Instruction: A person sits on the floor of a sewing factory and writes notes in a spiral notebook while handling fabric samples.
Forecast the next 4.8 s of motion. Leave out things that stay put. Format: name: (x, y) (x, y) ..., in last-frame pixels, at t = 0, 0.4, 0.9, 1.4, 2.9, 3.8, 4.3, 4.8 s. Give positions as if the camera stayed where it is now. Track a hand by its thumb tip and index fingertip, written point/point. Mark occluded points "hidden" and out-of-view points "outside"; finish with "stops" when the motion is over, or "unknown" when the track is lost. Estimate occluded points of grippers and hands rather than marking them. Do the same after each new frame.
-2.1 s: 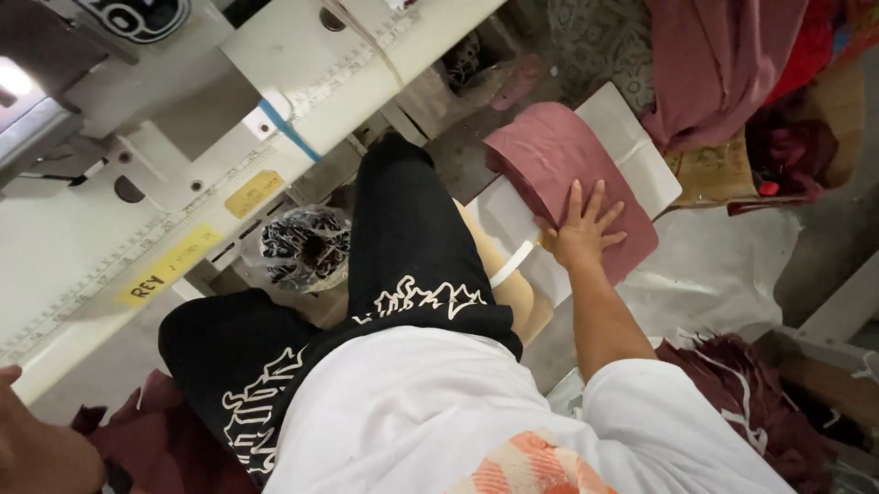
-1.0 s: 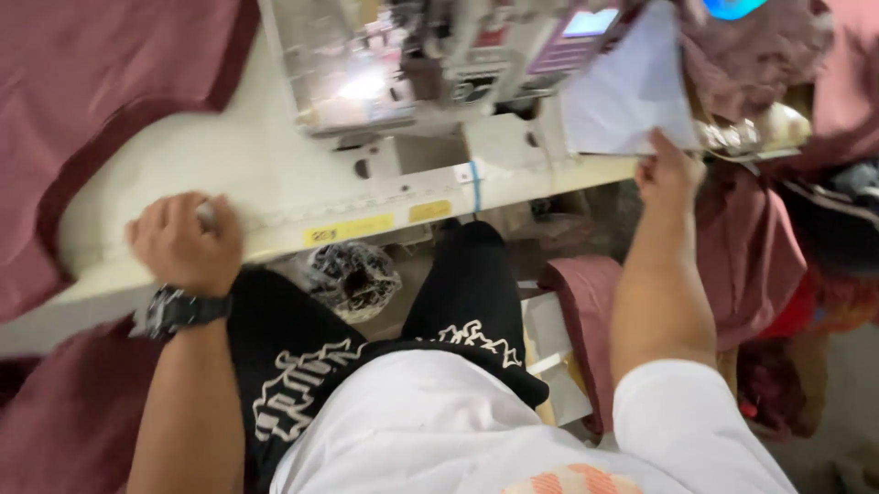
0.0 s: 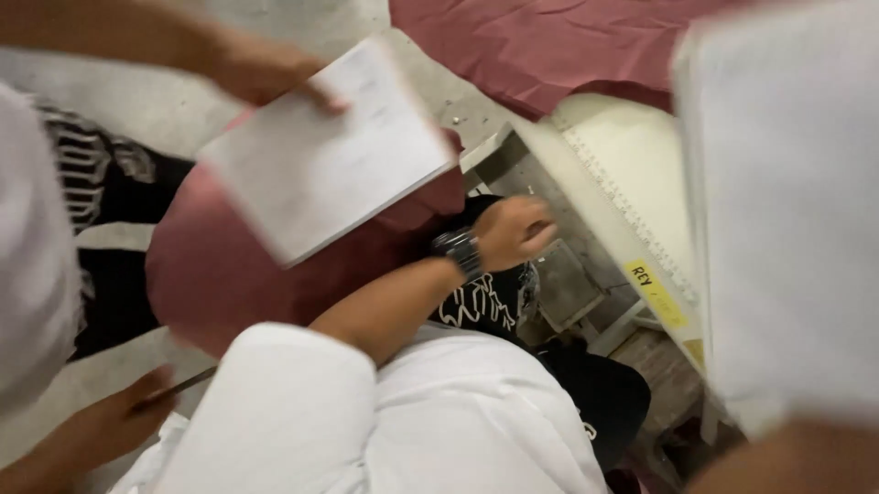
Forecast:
large spiral notebook: (847, 289) (827, 136) stops
light pink fabric scrap: hidden (552, 64) (552, 64) (552, 64) (703, 124) (476, 122) (657, 57) (644, 102)
left hand: (553, 227)/(541, 227) (485, 261)/(480, 258) (511, 231)/(506, 223) (414, 145)/(395, 131) (503, 190)/(509, 159) (352, 64)/(369, 70) (667, 157)/(655, 158) (628, 162)/(657, 104)

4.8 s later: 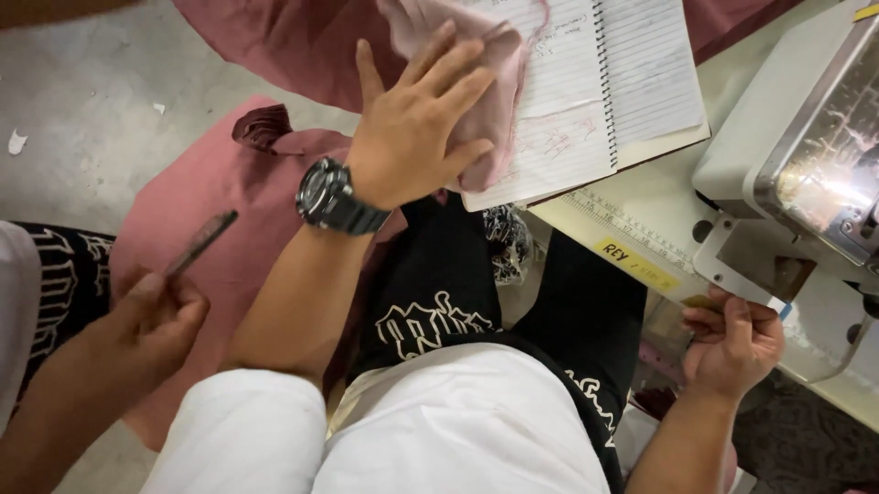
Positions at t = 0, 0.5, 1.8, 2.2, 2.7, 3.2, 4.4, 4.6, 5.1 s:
black pen: (192, 251) (192, 251) (192, 251) (543, 62) (504, 268) (670, 312) (753, 318) (750, 311) (749, 274)
left hand: (481, 142)/(485, 74) (503, 166)/(488, 51) (384, 99)/(413, 92) (509, 100)/(495, 76) (522, 243)/(516, 236) (463, 184)/(435, 176) (423, 173)/(424, 160) (334, 179)/(325, 165) (312, 238)/(282, 182)
right hand: (741, 300)/(744, 299) (741, 300)/(744, 302) (728, 301)/(736, 303) (727, 304)/(734, 304) (630, 306)/(644, 287) (660, 297)/(642, 298) (718, 293)/(719, 294) (715, 287)/(717, 289) (728, 279)/(724, 285)

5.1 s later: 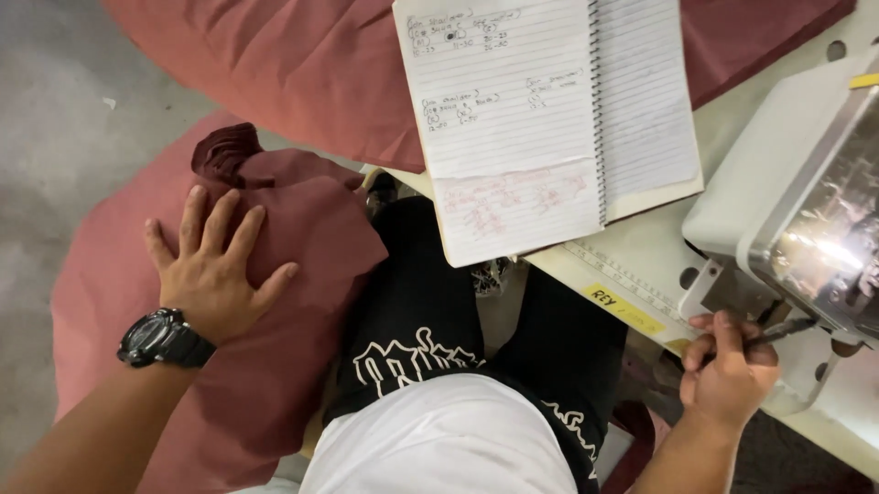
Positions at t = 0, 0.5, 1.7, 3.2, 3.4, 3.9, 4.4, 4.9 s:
black pen: (762, 338) (759, 341) (753, 343) (703, 325) (632, 282) (488, 167) (496, 157) (498, 163)
right hand: (728, 320)/(724, 327) (733, 318)/(723, 328) (727, 320)/(718, 335) (679, 296)/(689, 306) (594, 248)/(622, 238) (477, 165)/(484, 143) (469, 156)/(487, 111) (493, 141)/(491, 114)

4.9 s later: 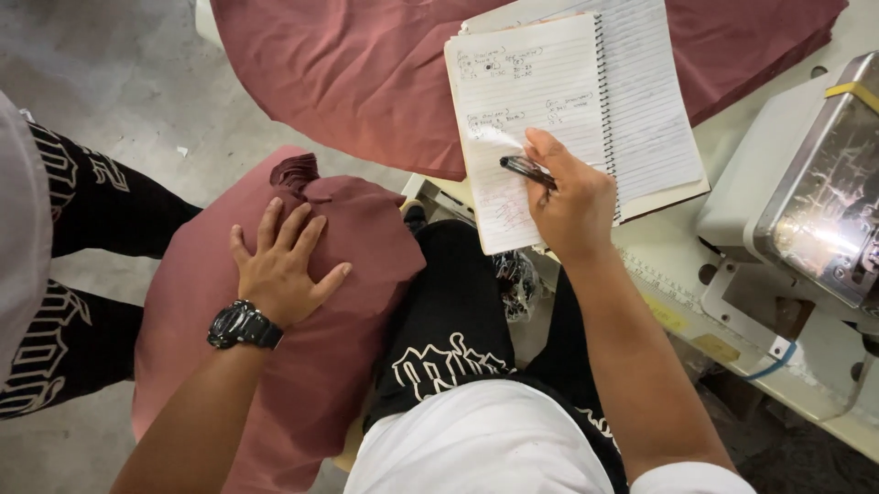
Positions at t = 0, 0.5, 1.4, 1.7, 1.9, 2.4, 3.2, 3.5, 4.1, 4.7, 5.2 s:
small spiral notebook: (533, 129) (533, 129) (533, 129) (533, 129) (533, 129) (533, 129) (533, 129) (533, 129) (533, 129) (541, 155) (585, 170)
black pen: (533, 172) (547, 171) (529, 180) (552, 165) (556, 172) (560, 183) (558, 189) (553, 190) (778, 154) (648, 155) (729, 137)
yellow fabric scrap with writing: hidden (489, 78) (489, 78) (489, 78) (489, 78) (498, 75) (451, 85) (420, 91) (387, 111) stops
left hand: (347, 266)/(320, 219) (344, 264)/(321, 227) (343, 265)/(320, 216) (343, 266)/(318, 219) (391, 222)/(358, 185) (442, 122)/(430, 102) (366, 91)/(364, 87) (329, 94)/(321, 84) (350, 160)/(332, 150) (500, 239)/(495, 220) (519, 252)/(523, 230)
right hand: (527, 156)/(525, 133) (536, 156)/(535, 147) (503, 171)/(514, 152) (512, 172)/(537, 144) (518, 181)/(550, 148) (539, 181)/(556, 148) (563, 175)/(563, 158) (562, 171)/(560, 163) (722, 146)/(724, 148) (621, 158)/(634, 154) (672, 163)/(675, 163)

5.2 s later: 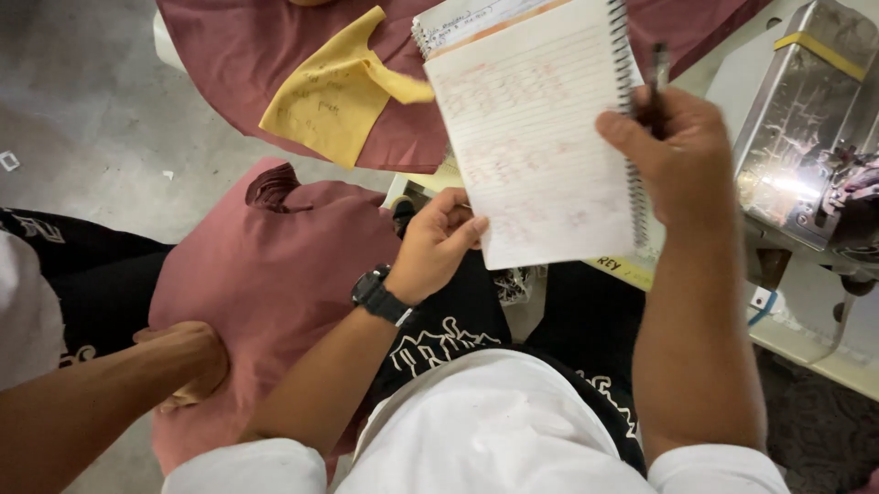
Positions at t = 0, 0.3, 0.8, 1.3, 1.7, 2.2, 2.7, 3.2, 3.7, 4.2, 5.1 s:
small spiral notebook: (538, 140) (687, 131) (527, 147) (545, 193) (544, 196) (537, 210) stops
black pen: (658, 89) (852, 105) (560, 133) (644, 178) (599, 150) (589, 164) (582, 154) (571, 158) (571, 155) (564, 155) (554, 156)
yellow fabric scrap with writing: (332, 96) (332, 96) (332, 96) (332, 96) (332, 96) (332, 96) (374, 125) (361, 146) stops
left hand: (480, 224)/(483, 203) (500, 232)/(503, 212) (473, 213)/(472, 195) (484, 199)/(476, 192) (472, 202)/(461, 186) (369, 149)/(368, 134) (439, 175)/(414, 131) (477, 179)/(477, 141) (478, 170)/(481, 136) (472, 174)/(489, 138) (469, 177)/(488, 142)
right hand: (609, 121)/(613, 120) (758, 92)/(792, 101) (524, 161)/(566, 128) (594, 171)/(620, 161) (574, 141)/(574, 120) (584, 145)/(545, 141) (569, 138)/(547, 136) (528, 143)/(544, 127) (530, 150)/(549, 134) (542, 145)/(559, 143) (537, 151)/(551, 145)

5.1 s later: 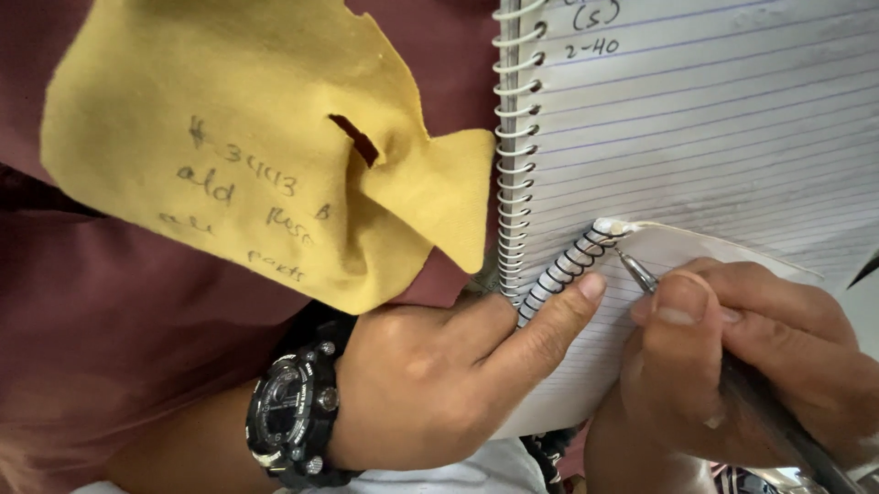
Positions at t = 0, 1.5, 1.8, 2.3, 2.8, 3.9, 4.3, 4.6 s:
black pen: (742, 377) (750, 379) (771, 383) (764, 376) (768, 373) (809, 385) (780, 366) (778, 365)
left hand: (522, 328)/(598, 275) (524, 317)/(596, 271) (525, 317)/(598, 274) (523, 315)/(597, 274) (523, 316)/(601, 274) (523, 305)/(593, 265) stops
right hand: (694, 297)/(745, 332) (714, 301)/(726, 344) (704, 311)/(770, 322) (730, 289)/(771, 335) (745, 300)/(765, 322) (766, 301)/(766, 307) (751, 297)/(787, 322) (754, 291)/(779, 321)

